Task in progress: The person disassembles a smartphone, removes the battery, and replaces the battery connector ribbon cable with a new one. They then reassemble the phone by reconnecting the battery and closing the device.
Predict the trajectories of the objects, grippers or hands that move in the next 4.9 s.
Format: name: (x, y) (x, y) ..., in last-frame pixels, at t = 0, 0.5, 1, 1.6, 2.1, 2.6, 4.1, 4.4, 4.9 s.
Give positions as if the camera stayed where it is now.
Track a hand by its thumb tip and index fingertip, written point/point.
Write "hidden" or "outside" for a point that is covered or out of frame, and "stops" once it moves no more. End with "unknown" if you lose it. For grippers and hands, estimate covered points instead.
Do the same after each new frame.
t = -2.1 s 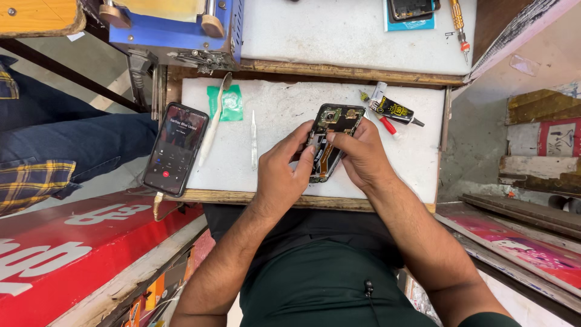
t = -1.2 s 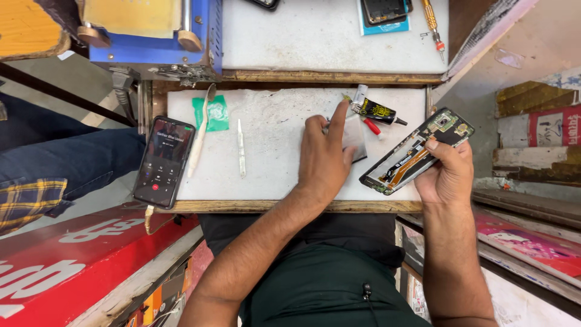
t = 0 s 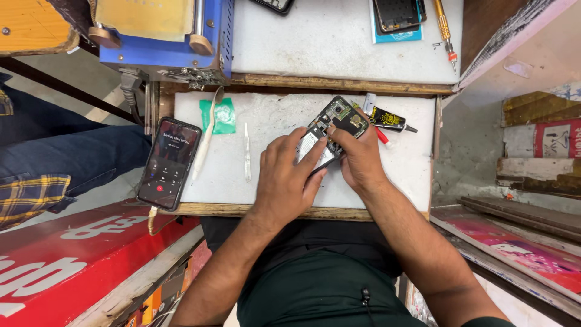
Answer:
left hand: (322, 174)/(323, 142) (328, 163)/(333, 137) (323, 163)/(336, 141) (324, 166)/(334, 139) (320, 165)/(328, 140) (315, 163)/(330, 139) (325, 168)/(325, 144) (298, 166)/(295, 149) (294, 160)/(292, 151)
right hand: (332, 130)/(339, 114) (354, 121)/(341, 111) (353, 125)/(339, 113) (352, 128)/(334, 117) (353, 128)/(329, 119) (353, 128)/(331, 118) (336, 127)/(340, 116) stops

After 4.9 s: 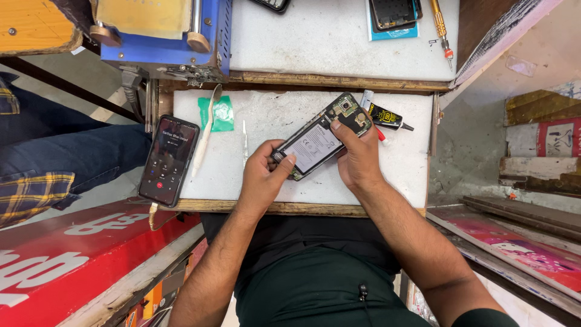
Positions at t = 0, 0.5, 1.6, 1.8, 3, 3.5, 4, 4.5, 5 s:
opened black smartphone: (321, 137) (307, 156) (308, 156) (308, 155) (311, 154) stops
gray phone battery: (311, 147) (298, 157) (299, 156) stops
metal tweezers: (245, 147) (245, 147) (245, 147) (245, 147) (245, 147) (245, 147) (237, 134) (233, 138) (240, 126)
left hand: (293, 158)/(292, 149) (268, 154)/(257, 134) (241, 179)/(240, 164) (161, 194)/(149, 176) (193, 174)/(148, 145) (197, 167)/(162, 140) (243, 153)/(234, 142) (284, 180)/(272, 140) (238, 143)/(234, 121)
right hand: (335, 125)/(342, 113) (346, 154)/(348, 135) (331, 163)/(329, 152) (331, 161)/(330, 150) (335, 157)/(332, 149) (332, 161)/(331, 150) (336, 171)/(335, 140) (335, 170)/(333, 152) (332, 167)/(333, 142)

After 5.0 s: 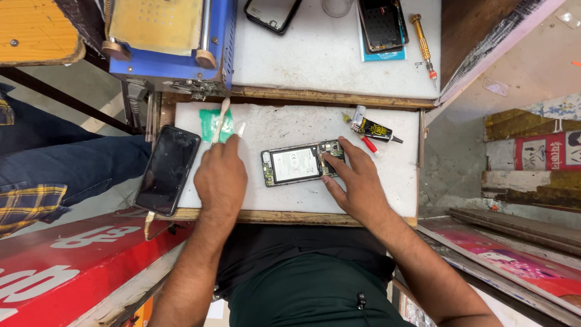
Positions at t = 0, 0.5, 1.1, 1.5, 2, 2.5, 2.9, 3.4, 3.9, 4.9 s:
opened black smartphone: (303, 163) (303, 163) (302, 165) (301, 165) (302, 163) (306, 141) (304, 147) (293, 154) stops
left hand: (233, 155)/(230, 134) (289, 193)/(282, 145) (279, 193)/(275, 170) (278, 194)/(274, 170) (279, 189)/(271, 160) (279, 154)/(277, 142) (291, 171)/(282, 138) (305, 182)/(285, 126) (311, 182)/(287, 125) (314, 181)/(284, 124)
right hand: (325, 178)/(326, 155) (330, 174)/(323, 157) (333, 180)/(324, 160) (329, 177)/(323, 164) (337, 183)/(333, 159) (334, 141)/(335, 126) (324, 149)/(320, 132) (309, 159)/(307, 139) (312, 163)/(309, 140) (316, 162)/(312, 141)

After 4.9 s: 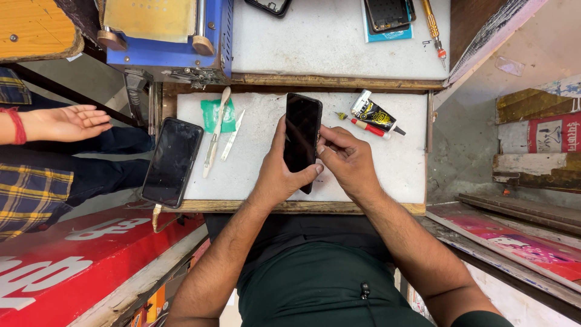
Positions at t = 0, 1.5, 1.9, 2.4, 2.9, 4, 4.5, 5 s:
left hand: (319, 169)/(287, 112) (321, 167)/(291, 112) (322, 167)/(290, 111) (322, 167)/(290, 111) (321, 165)/(289, 110) (285, 145)/(288, 121) stops
right hand: (321, 150)/(317, 128) (322, 147)/(318, 126) (323, 146)/(318, 126) (322, 146)/(317, 127) (321, 144)/(315, 126) (326, 135)/(318, 119) stops

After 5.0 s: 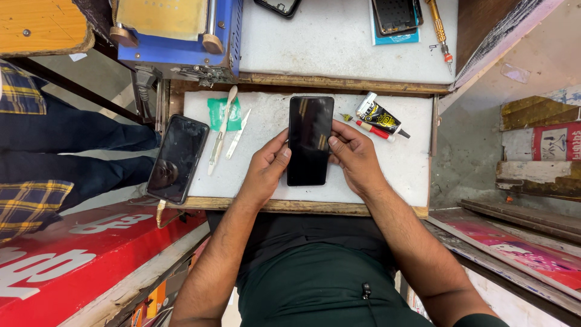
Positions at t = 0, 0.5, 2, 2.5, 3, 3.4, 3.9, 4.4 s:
opened black smartphone: (310, 141) (309, 141) (303, 144) (325, 151) (326, 160) stops
gray phone battery: hidden hidden hidden (326, 165) (330, 177) (329, 179) (325, 168) (321, 169)
left hand: (291, 148)/(295, 125) (291, 149)/(294, 124) (296, 146)/(297, 130) (315, 159)/(314, 139) (331, 152)/(331, 142) (332, 152)/(327, 146) (318, 146)/(317, 136) (315, 147)/(313, 142)
right hand: (330, 139)/(324, 121) (329, 141)/(324, 123) (326, 138)/(314, 118) (333, 151)/(308, 130) (330, 173)/(311, 146) (322, 175)/(307, 148) stops

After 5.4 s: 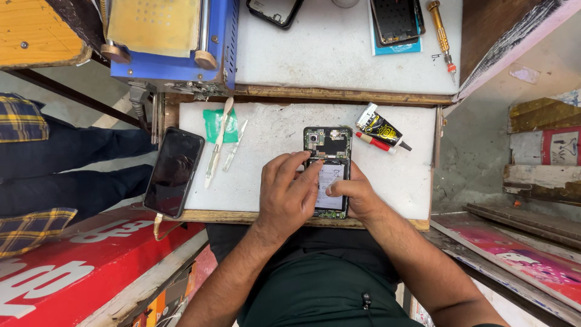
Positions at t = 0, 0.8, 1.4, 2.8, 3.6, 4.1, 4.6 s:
left hand: (314, 179)/(319, 162) (311, 174)/(298, 145) (317, 161)/(317, 145) (315, 159)/(318, 149) (317, 169)/(318, 156) (317, 164)/(319, 157) (316, 162)/(317, 155)
right hand: (333, 192)/(316, 157) (323, 173)/(310, 161) (325, 163)/(315, 146) (327, 165)/(318, 148) (325, 169)/(316, 156) (327, 166)/(318, 156) (343, 155)/(312, 156)

